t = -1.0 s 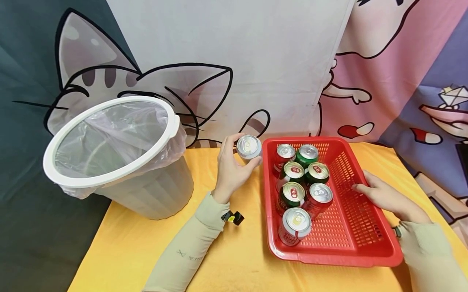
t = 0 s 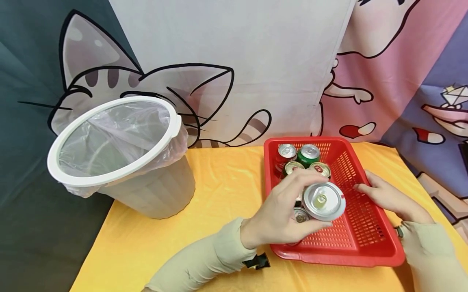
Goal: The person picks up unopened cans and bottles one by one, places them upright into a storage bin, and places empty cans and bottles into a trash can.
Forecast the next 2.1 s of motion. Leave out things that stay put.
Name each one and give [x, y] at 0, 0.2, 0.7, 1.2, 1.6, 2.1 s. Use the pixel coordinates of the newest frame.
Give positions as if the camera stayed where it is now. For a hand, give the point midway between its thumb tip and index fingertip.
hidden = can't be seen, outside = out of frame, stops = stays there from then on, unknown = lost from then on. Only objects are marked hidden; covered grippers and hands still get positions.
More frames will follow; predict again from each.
silver-topped drink can with a yellow tab: [323, 202] [336, 216] [339, 230] [335, 231] stops
left hand: [331, 204] [342, 217] [346, 234] [338, 233] [335, 234] [334, 231]

